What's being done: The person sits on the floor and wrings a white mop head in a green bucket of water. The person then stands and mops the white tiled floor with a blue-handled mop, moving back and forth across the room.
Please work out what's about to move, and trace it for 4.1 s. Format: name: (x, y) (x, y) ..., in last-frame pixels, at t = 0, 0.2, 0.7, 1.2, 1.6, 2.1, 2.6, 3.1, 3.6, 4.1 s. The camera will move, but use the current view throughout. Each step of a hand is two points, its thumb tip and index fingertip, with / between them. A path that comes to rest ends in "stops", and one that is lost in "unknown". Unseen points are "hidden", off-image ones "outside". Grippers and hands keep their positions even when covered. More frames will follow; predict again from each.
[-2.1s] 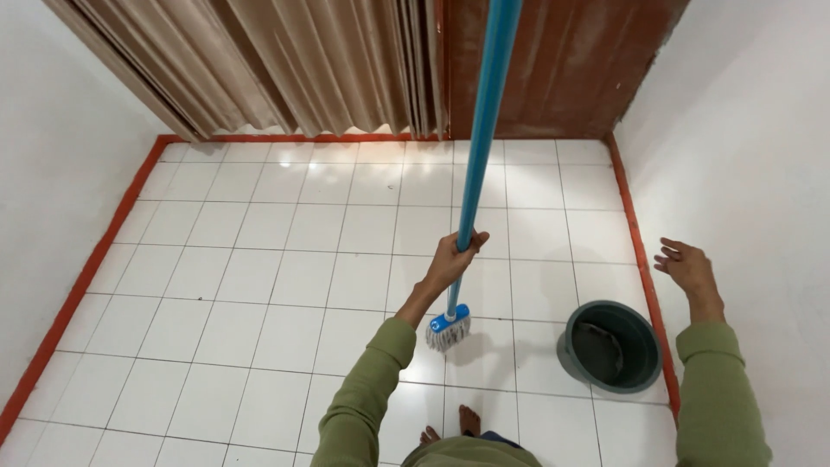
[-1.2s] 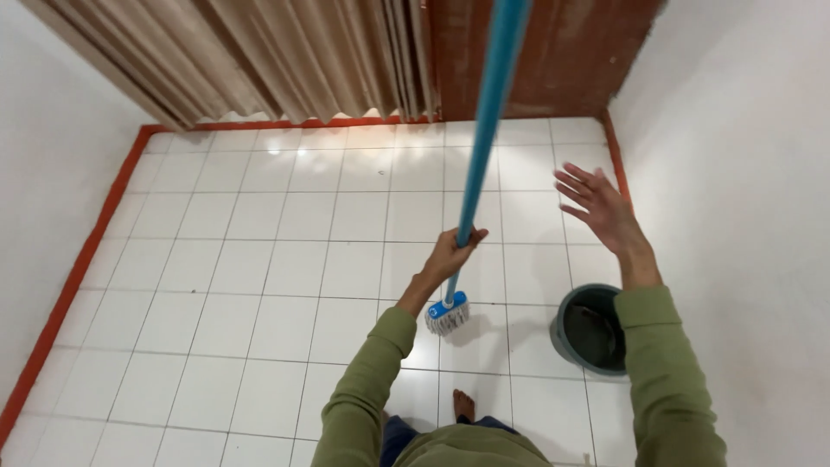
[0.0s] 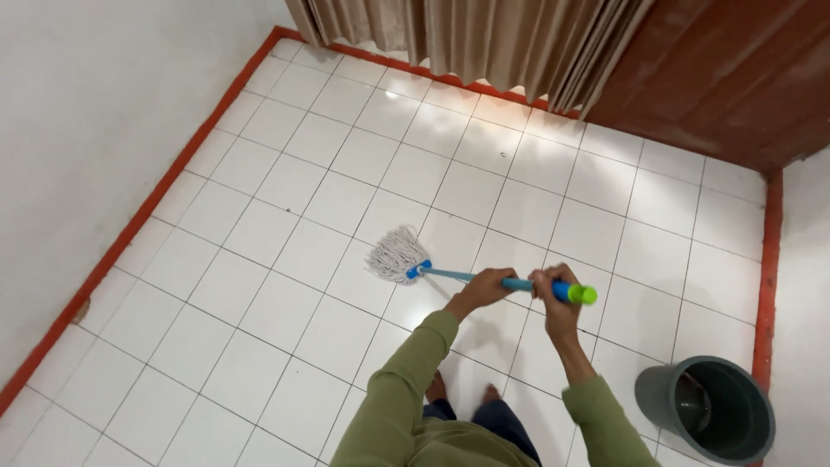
blue-handled string mop: (464, 278) (465, 280) (444, 246) (352, 186) (309, 153) (319, 182) (260, 131) (211, 114) (210, 131) (172, 87)
left hand: (519, 290)/(519, 283) (513, 304)/(514, 296) (479, 275)/(485, 270) (377, 213)/(381, 203) (346, 187)/(348, 181) (354, 221)/(353, 223) (299, 158)/(299, 159) (257, 141)/(251, 150) (256, 164)/(251, 169) (220, 107)/(216, 114)
right hand: (538, 271)/(546, 284) (540, 294)/(545, 309) (522, 260)/(527, 282) (382, 204)/(377, 212) (331, 150)/(329, 162) (337, 196)/(334, 205) (277, 131)/(275, 144) (215, 111)/(213, 122) (202, 129)/(207, 143) (178, 76)/(179, 91)

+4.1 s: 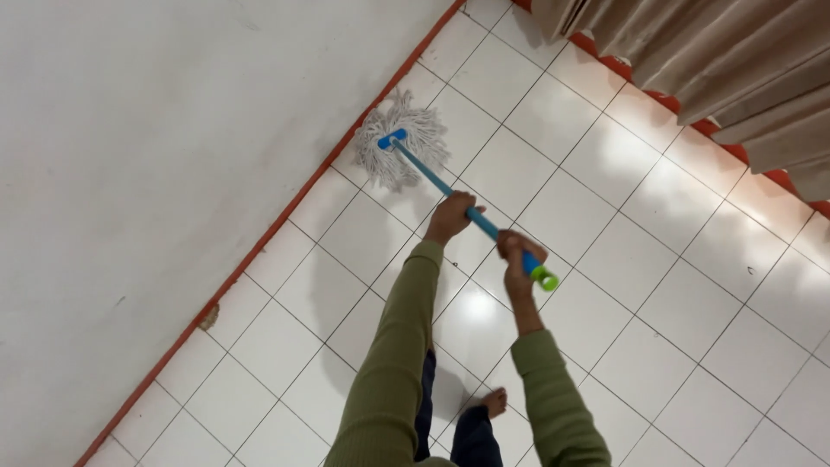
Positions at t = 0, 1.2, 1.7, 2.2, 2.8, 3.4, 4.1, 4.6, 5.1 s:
blue-handled string mop: (446, 189) (374, 258) (363, 186) (348, 235) (338, 174) (343, 187) (331, 182) (334, 187) (364, 200)
left hand: (487, 211)/(472, 211) (383, 240)/(385, 231) (413, 209)/(403, 212) (364, 237)/(364, 235) (391, 192)/(387, 198) (400, 204)/(400, 204) (389, 207)/(381, 211) (393, 204)/(395, 198) (413, 216)/(409, 223)
right hand: (508, 236)/(501, 259) (407, 282)/(403, 306) (409, 241)/(407, 265) (402, 208)/(408, 228) (388, 195)/(392, 229) (419, 191)/(428, 223) (363, 233)/(370, 265) (409, 175)/(423, 206) (407, 242)/(410, 271)

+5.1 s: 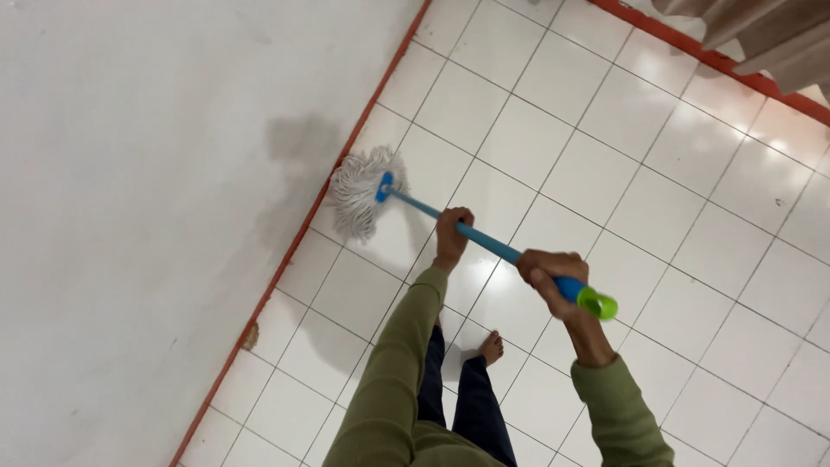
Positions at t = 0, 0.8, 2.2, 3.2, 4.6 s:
blue-handled string mop: (436, 214) (497, 233) (572, 295) (496, 240) (452, 241)
left hand: (473, 215)/(471, 224) (512, 267)/(511, 272) (592, 328)/(593, 329) (524, 259)/(511, 266) (484, 264)/(475, 264)
right hand: (526, 264)/(529, 292) (504, 348)/(522, 361) (695, 411)/(672, 422) (566, 327)/(552, 339) (522, 312)/(509, 325)

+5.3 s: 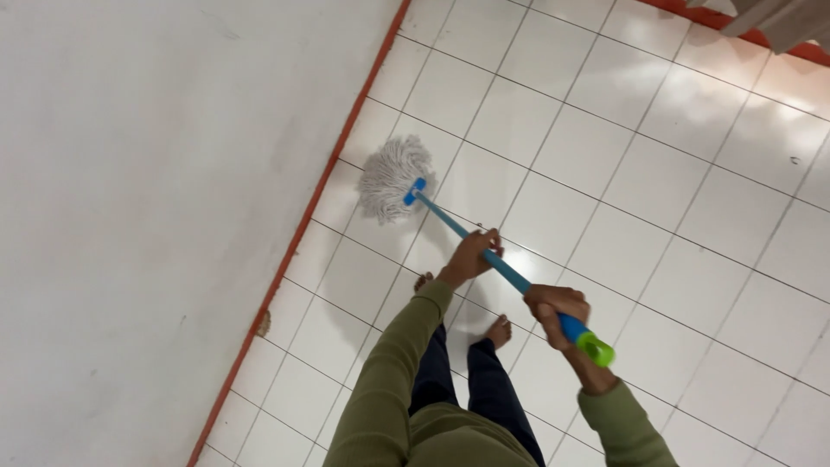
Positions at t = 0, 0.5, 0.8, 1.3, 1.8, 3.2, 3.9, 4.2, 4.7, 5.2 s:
blue-handled string mop: (463, 232) (531, 260) (526, 273) (501, 274) (466, 250) (468, 264) (471, 261) (450, 224) (506, 258) (498, 253)
left hand: (505, 255)/(499, 247) (585, 283)/(563, 288) (560, 305)/(555, 308) (527, 275)/(502, 273) (499, 276)/(460, 249) (496, 275)/(476, 253) (498, 266)/(498, 257) (474, 229)/(481, 217) (524, 259)/(522, 241) (527, 254)/(520, 232)
right hand: (537, 301)/(524, 306) outside/(732, 368) (595, 347)/(584, 324) (540, 339)/(538, 327) (492, 327)/(494, 295) (496, 321)/(493, 297) (499, 319)/(500, 295) (471, 269)/(474, 253) (532, 294)/(536, 278) (519, 287)/(519, 270)

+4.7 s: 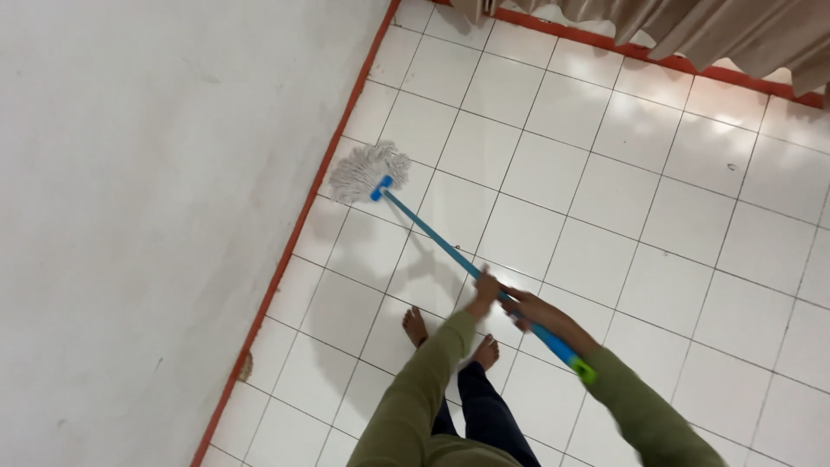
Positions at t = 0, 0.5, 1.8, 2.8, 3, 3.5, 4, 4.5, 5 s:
blue-handled string mop: (471, 270) (463, 266) (556, 279) (399, 193) (386, 193) (471, 232) (553, 272) (442, 256) (325, 277)
left hand: (489, 270)/(485, 254) (490, 264)/(482, 245) (593, 315)/(600, 316) (437, 218)/(430, 217) (423, 215)/(415, 215) (508, 254)/(512, 248) (589, 303)/(576, 300) (480, 283)/(485, 282) (384, 281)/(370, 290)
right hand: (496, 299)/(500, 286) (484, 295)/(484, 281) (651, 350)/(643, 373) (436, 238)/(429, 248) (417, 229)/(412, 243) (530, 282)/(521, 298) (628, 333)/(626, 363) (507, 322)/(512, 347) (373, 315)/(374, 335)

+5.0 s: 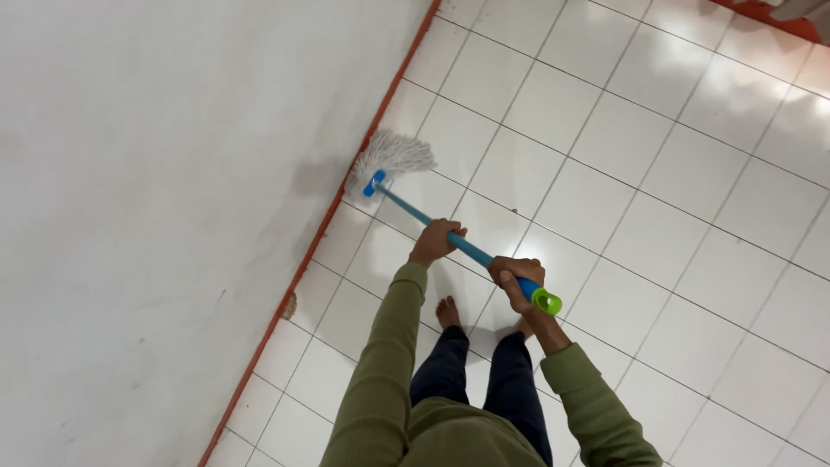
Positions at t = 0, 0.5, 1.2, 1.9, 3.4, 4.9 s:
blue-handled string mop: (425, 221) (465, 243) (678, 284) (549, 270) (568, 295) (428, 289)
left hand: (472, 232)/(455, 239) (506, 262)/(496, 262) (697, 305)/(681, 305) (574, 295)/(582, 292) (608, 297)/(596, 298) (469, 304)/(468, 300)
right hand: (500, 264)/(495, 285) (545, 305)/(539, 327) (741, 385)/(720, 397) (666, 366)/(651, 385) (703, 377)/(699, 411) (479, 383)/(483, 398)

